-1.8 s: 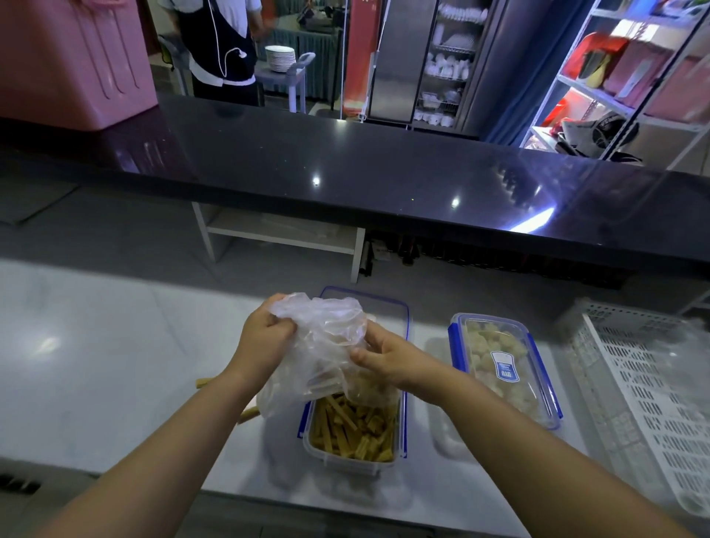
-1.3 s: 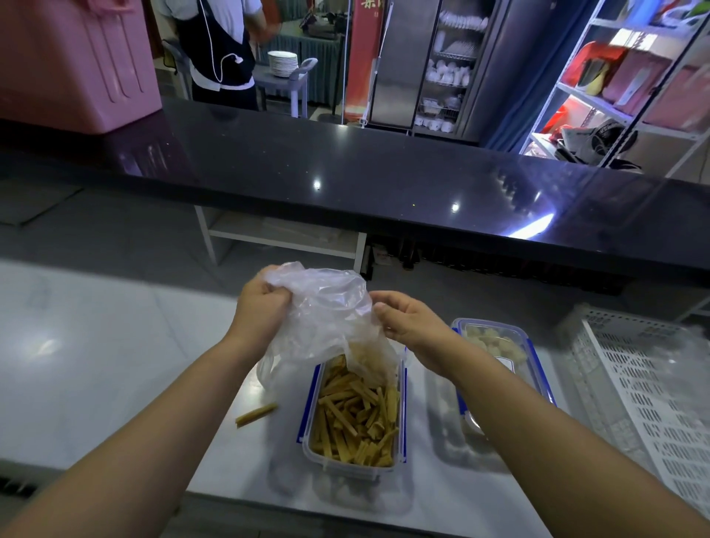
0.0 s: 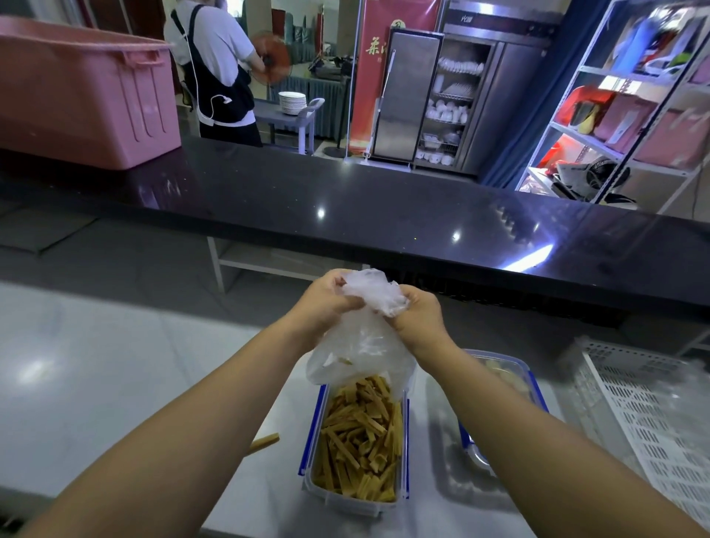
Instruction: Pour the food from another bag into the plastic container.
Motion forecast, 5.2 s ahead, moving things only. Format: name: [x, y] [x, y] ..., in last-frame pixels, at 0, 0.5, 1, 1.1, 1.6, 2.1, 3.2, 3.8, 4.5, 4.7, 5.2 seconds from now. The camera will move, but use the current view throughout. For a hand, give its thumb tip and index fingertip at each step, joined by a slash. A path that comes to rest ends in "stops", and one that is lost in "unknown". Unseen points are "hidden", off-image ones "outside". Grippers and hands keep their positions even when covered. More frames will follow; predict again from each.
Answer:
translucent plastic bag: [363, 335] [365, 341] [357, 343] [361, 345] [383, 329] [391, 330] [408, 315] [542, 356] [689, 392] [683, 394] [638, 395]
left hand: [368, 305]/[365, 280] [365, 314]/[374, 308] [362, 315]/[359, 299] [376, 314]/[371, 300] [359, 345]/[367, 344] [351, 343]/[356, 352] [366, 296]/[371, 300] [494, 331]/[496, 320] [628, 350]/[643, 352] [664, 374]/[668, 358] [620, 384]/[621, 383]
right hand: [373, 305]/[375, 304] [392, 321]/[377, 290] [368, 323]/[389, 274] [358, 329]/[378, 280] [396, 305]/[398, 301] [410, 318]/[414, 309] [428, 305]/[434, 300] [572, 357]/[582, 350] [708, 393]/outside [677, 384]/[703, 359] [627, 395]/[637, 370]

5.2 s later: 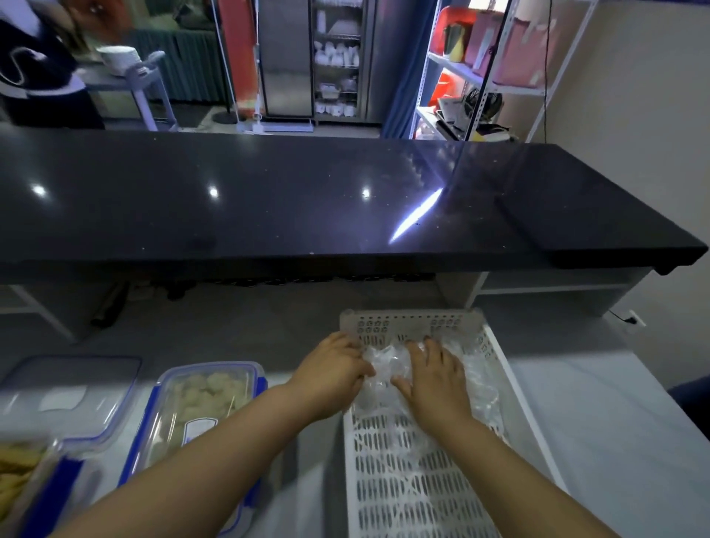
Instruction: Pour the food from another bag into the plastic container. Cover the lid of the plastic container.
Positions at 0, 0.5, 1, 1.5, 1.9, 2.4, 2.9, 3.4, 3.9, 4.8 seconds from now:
translucent plastic bag: [388, 377] [380, 392] stops
clear lid with blue rim: [67, 397] [67, 397] [67, 397] [67, 397] [67, 397] [67, 397] [67, 397] [67, 397] [67, 397] [5, 374]
left hand: [367, 369]/[379, 363] [285, 336]/[311, 332] outside outside outside outside outside outside outside outside
right hand: [392, 373]/[410, 337] [382, 339]/[392, 308] [107, 379]/[104, 358] outside outside outside outside outside [23, 459]/[34, 446] [4, 412]/outside

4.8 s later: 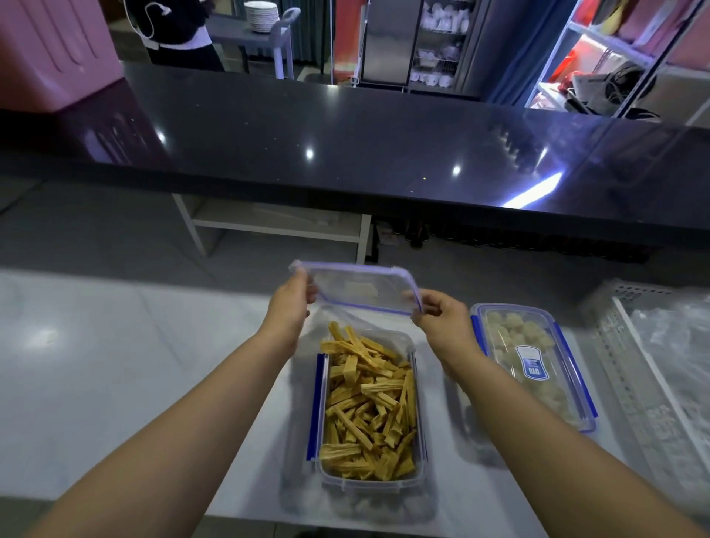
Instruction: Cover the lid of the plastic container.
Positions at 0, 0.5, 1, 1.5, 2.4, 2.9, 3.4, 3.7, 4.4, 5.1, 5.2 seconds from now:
clear lid with blue rim: [357, 287] [361, 344] [382, 383] [377, 403] [381, 358] [381, 346] [384, 312] [381, 340] [376, 273] [379, 290] [388, 284]
left hand: [301, 267]/[319, 280] [312, 351]/[329, 349] [338, 357]/[344, 372] [333, 373]/[343, 387] [341, 340]/[338, 336] [339, 334]/[339, 331] [339, 301]/[333, 295] [338, 325]/[329, 323] [330, 270]/[329, 258] [331, 284]/[329, 272] [340, 278]/[338, 265]
right hand: [410, 313]/[404, 293] [401, 374]/[387, 357] [412, 379]/[416, 344] [401, 396]/[403, 377] [407, 353]/[409, 354] [411, 332]/[413, 338] [419, 305]/[416, 316] [409, 328]/[419, 305] [404, 277]/[420, 281] [409, 298]/[422, 301] [418, 293]/[431, 297]

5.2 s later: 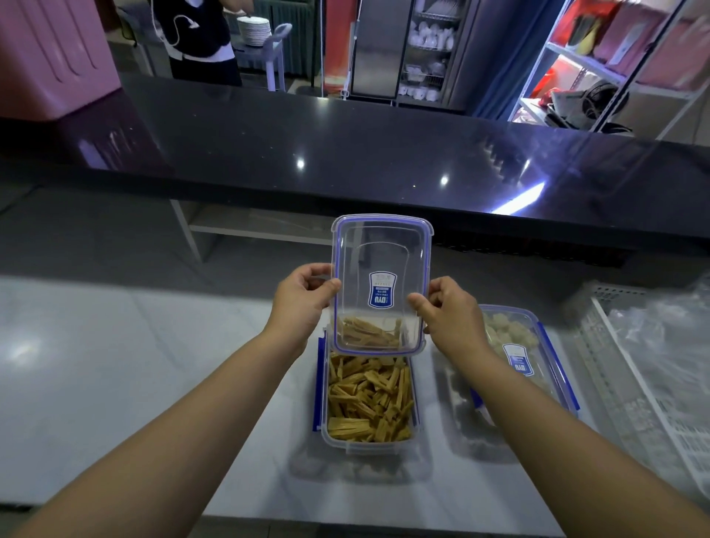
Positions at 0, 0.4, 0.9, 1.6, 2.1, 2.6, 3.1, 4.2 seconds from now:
clear lid with blue rim: [380, 286] [380, 299] [377, 279] [374, 368] stops
left hand: [336, 279]/[334, 266] [336, 288]/[336, 280] [335, 271]/[335, 263] [330, 356]/[324, 358] [330, 360]/[322, 372] [333, 355]/[323, 366] [335, 355]/[325, 367] [334, 352]/[330, 338]
right hand: [410, 294]/[422, 297] [409, 304]/[421, 311] [406, 281]/[418, 286] [399, 355]/[406, 343] [400, 364]/[407, 349] [402, 363]/[406, 356] [401, 363]/[408, 356] [399, 364]/[406, 372]

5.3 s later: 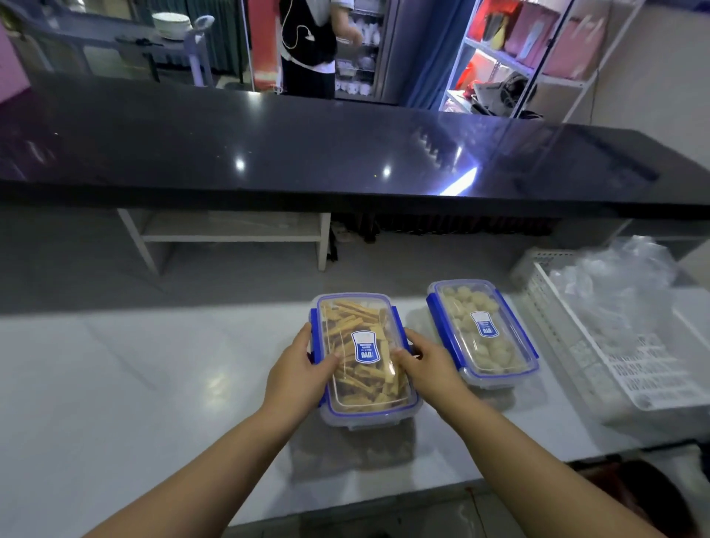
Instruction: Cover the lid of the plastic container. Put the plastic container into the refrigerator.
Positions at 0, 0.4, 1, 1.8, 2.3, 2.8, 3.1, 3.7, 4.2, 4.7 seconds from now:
clear plastic container of yellow sticks: [363, 366] [433, 329] [651, 329] outside outside outside outside outside outside outside
clear lid with blue rim: [364, 351] [433, 315] [645, 318] outside outside outside outside outside outside outside
left hand: [342, 344]/[327, 323] [414, 313]/[393, 286] [638, 320]/[609, 288] outside outside outside outside outside outside outside
right hand: [392, 344]/[388, 331] [472, 314]/[469, 296] [698, 328]/[709, 311] outside outside outside outside outside outside unknown

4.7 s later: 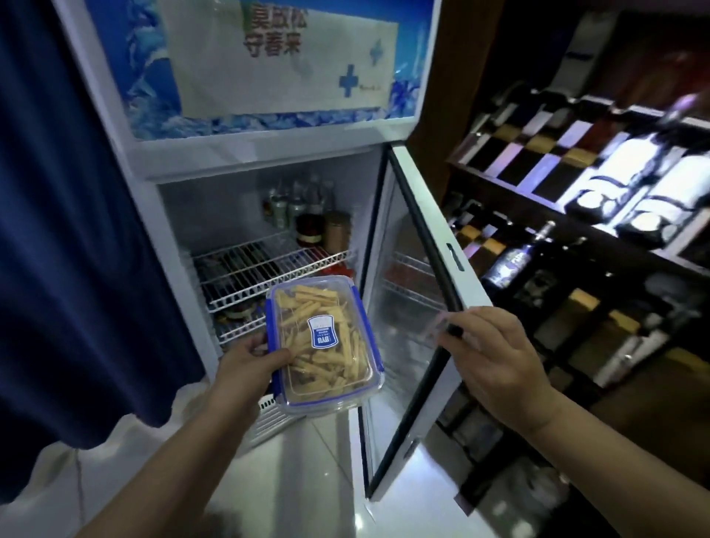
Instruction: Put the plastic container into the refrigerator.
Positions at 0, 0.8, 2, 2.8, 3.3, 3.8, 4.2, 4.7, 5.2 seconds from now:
clear plastic container of yellow sticks: [323, 348] [355, 329] [255, 254] [235, 253] [235, 253] hidden hidden hidden hidden
clear lid with blue rim: [323, 335] [355, 317] [252, 246] [232, 245] [232, 245] hidden hidden hidden hidden
glass refrigerator door: [410, 316] [376, 247] [376, 247] [376, 247] [376, 247] hidden hidden hidden hidden
left hand: [294, 352]/[288, 338] [330, 326]/[322, 310] [251, 257]/[235, 256] [237, 275]/[232, 271] [172, 338]/[163, 327] unknown
right hand: [446, 332]/[442, 325] [422, 324]/[418, 320] [277, 252]/[279, 260] [272, 268]/[270, 271] [251, 311]/[243, 319] outside unknown

